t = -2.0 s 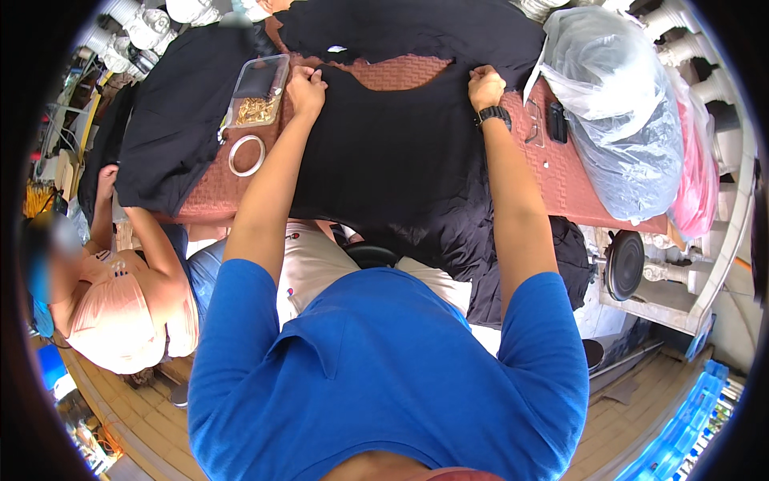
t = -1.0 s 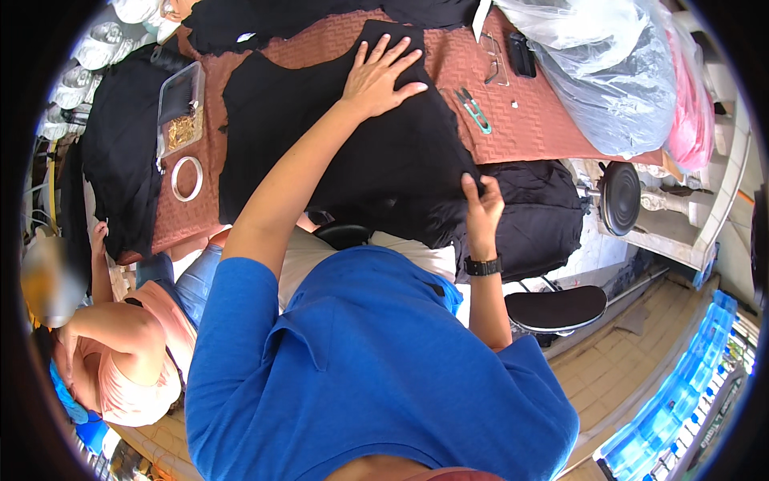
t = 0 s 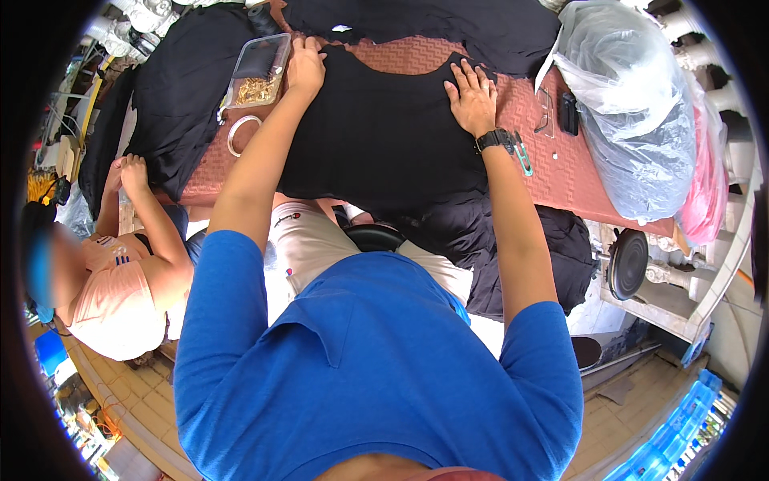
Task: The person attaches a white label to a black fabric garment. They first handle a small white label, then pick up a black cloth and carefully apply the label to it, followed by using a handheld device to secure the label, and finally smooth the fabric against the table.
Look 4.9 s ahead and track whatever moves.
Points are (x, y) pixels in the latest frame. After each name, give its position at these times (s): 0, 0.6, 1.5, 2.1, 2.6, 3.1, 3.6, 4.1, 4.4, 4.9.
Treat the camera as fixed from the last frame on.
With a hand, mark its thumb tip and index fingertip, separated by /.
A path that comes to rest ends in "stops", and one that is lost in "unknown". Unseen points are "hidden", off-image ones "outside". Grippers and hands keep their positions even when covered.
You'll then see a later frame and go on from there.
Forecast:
black fabric garment panel: (387, 135) (392, 138) (392, 141) (391, 142) (378, 148) (391, 142) stops
white notched template card: (544, 69) (544, 69) (544, 69) (544, 69) (544, 69) (544, 69) (545, 42) (409, 111) (414, 103) (436, 99)
left hand: (324, 53)/(316, 49) (353, 54)/(345, 39) (358, 84)/(350, 59) (286, 188)/(282, 193) (267, 191)/(269, 189) (421, 125)/(425, 105) (434, 123)/(436, 99) (410, 114)/(393, 89) (415, 111)/(402, 80) (433, 97)/(423, 74)
right hand: (447, 83)/(455, 64) (440, 78)/(453, 56) (432, 95)/(449, 67) (412, 147)/(422, 117) (413, 147)/(422, 115) (433, 121)/(445, 98) (537, 83)/(544, 71) (451, 88)/(460, 76) (455, 78)/(458, 62) (451, 77)/(456, 60)

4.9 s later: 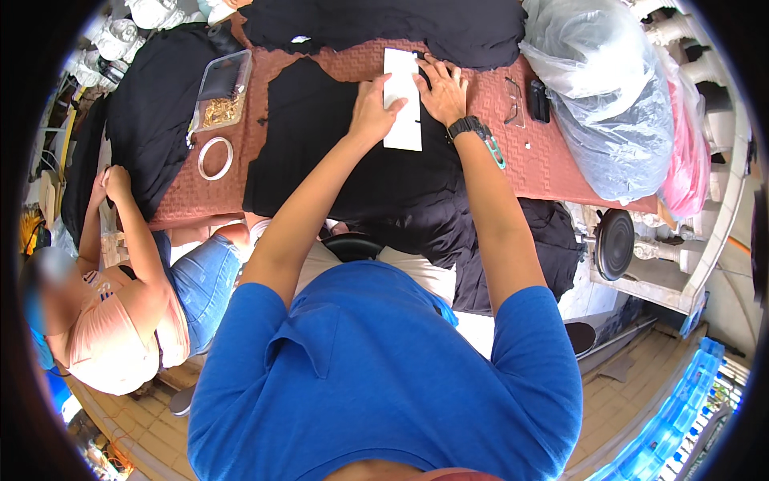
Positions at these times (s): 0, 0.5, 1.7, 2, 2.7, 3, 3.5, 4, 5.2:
left hand: (399, 99)/(387, 76) (297, 67)/(291, 66) (387, 149)/(387, 115) (388, 148)/(387, 112) unknown

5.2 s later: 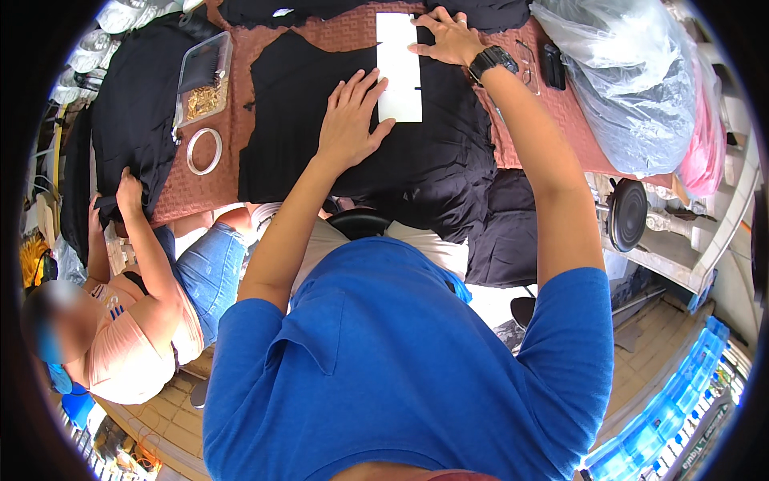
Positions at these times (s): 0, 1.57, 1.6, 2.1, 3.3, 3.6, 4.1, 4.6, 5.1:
small gold metal label: hidden hidden hidden (241, 84) (432, 92) (414, 79) (419, 89) stops
left hand: (392, 120)/(388, 81) (407, 109)/(410, 84) (407, 109)/(411, 84) (411, 114)/(414, 84) (402, 111)/(406, 85) stops
right hand: (414, 49)/(417, 20) (209, 98)/(208, 97) (208, 99)/(207, 96) (245, 90)/(242, 78) (437, 92)/(433, 83) (429, 83)/(416, 72) (427, 85)/(424, 63) (430, 92)/(415, 72) (436, 82)/(441, 60)

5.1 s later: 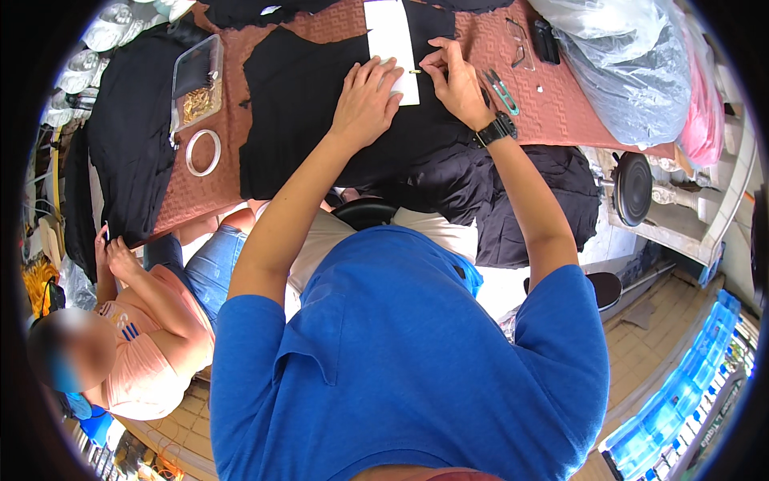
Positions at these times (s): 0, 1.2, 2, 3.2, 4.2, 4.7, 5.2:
small piece of translucent tape: hidden hidden (211, 75) (421, 67) (416, 69) stops
right hand: (429, 65)/(432, 43) (309, 58)/(307, 43) (214, 71)/(213, 64) (424, 69)/(425, 61) (418, 68)/(419, 55) (419, 66)/(418, 47) (420, 64)/(416, 43)

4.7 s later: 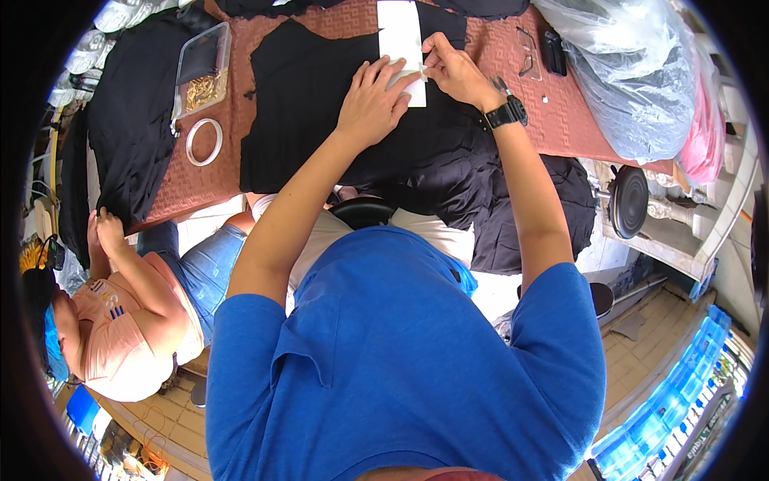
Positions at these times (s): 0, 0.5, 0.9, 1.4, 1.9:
right hand: (427, 68)/(428, 50) (429, 66)/(426, 45) (439, 74)/(438, 56) (435, 83)/(433, 67) (434, 86)/(431, 73)

